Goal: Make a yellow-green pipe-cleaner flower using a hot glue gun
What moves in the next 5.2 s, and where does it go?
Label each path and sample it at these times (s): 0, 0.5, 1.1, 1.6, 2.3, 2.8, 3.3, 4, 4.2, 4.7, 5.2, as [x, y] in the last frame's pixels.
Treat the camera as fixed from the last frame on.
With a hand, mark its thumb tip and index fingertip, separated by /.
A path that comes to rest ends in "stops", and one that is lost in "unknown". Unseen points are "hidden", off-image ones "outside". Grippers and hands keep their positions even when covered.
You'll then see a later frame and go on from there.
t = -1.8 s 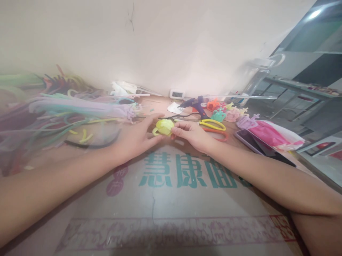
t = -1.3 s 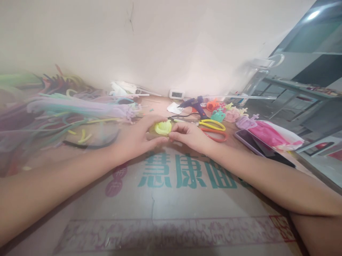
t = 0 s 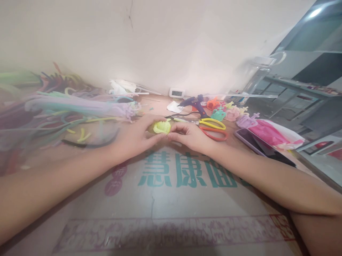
right hand: [166, 136]/[170, 138] [167, 129]/[171, 137] [168, 135]/[174, 130] [167, 136]/[166, 139] [172, 122]/[176, 131] [169, 128]/[178, 130] [168, 130]/[173, 131] [171, 130]/[174, 135] [174, 135]/[175, 138] [177, 135]/[175, 136] [170, 129]/[174, 139]

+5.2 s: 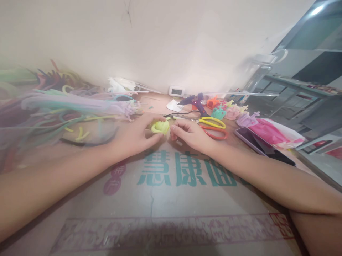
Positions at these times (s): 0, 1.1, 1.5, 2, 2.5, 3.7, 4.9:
right hand: [169, 127]/[174, 138] [169, 127]/[171, 135] [167, 132]/[170, 135] [169, 126]/[172, 133] [167, 131]/[173, 131] [172, 117]/[176, 126] unknown

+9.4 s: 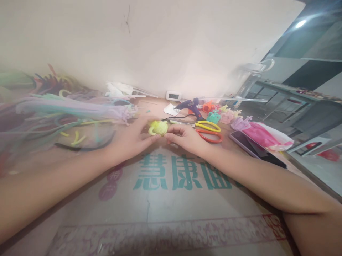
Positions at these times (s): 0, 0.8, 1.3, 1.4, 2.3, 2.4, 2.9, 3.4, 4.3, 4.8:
yellow-green pipe-cleaner flower: [159, 128] [158, 128] [159, 130] [159, 130] [160, 131] [160, 131] [159, 129] [158, 129] [154, 123] [160, 130]
left hand: [159, 136]/[160, 120] [159, 135]/[161, 120] [158, 137]/[161, 123] [158, 137]/[161, 124] [158, 137]/[161, 125] [158, 137]/[162, 125] [156, 136]/[160, 123] [156, 136]/[159, 122] [156, 130]/[155, 116] [156, 137]/[162, 124]
right hand: [163, 135]/[165, 139] [168, 128]/[169, 133] [170, 124]/[170, 130] [169, 126]/[169, 127] [169, 126]/[172, 137] [170, 125]/[172, 137] [166, 130]/[170, 135] [168, 130]/[168, 132] [167, 131]/[169, 132] [169, 124]/[168, 136]

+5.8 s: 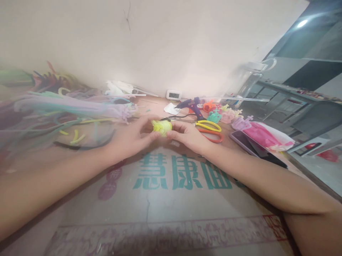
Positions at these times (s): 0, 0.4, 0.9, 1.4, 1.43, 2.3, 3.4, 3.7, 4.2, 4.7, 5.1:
left hand: [160, 133]/[160, 119] [161, 138]/[162, 123] [158, 132]/[158, 121] [160, 135]/[160, 123] [160, 135]/[160, 123] [159, 134]/[158, 118] [159, 126]/[154, 132] [159, 130]/[157, 129] [159, 129]/[155, 134] [161, 136]/[160, 121] [161, 132]/[159, 121]
right hand: [164, 134]/[164, 133] [165, 134]/[168, 136] [164, 136]/[167, 139] [163, 134]/[167, 136] [163, 134]/[168, 136] [165, 132]/[167, 135] [168, 125]/[173, 135] [169, 123]/[174, 135] [166, 127]/[173, 137] [166, 129]/[168, 134] [163, 137]/[164, 133]

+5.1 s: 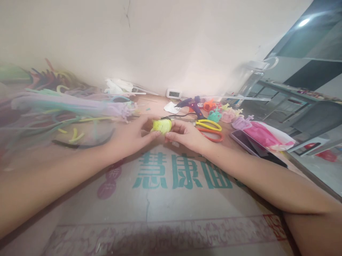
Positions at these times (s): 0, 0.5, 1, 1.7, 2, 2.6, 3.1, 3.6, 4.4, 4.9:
left hand: [161, 131]/[159, 120] [160, 132]/[160, 122] [160, 133]/[160, 120] [161, 132]/[160, 120] [162, 134]/[161, 123] [157, 122]/[159, 125] [161, 130]/[162, 121] [159, 121]/[165, 126] [158, 124]/[161, 118] [160, 126]/[160, 118]
right hand: [163, 136]/[164, 132] [164, 133]/[166, 135] [165, 132]/[167, 135] [166, 133]/[166, 133] [168, 134]/[166, 134] [164, 133]/[166, 126] [165, 129]/[170, 133] [167, 127]/[169, 135] [165, 128]/[166, 133] [165, 135]/[166, 139]

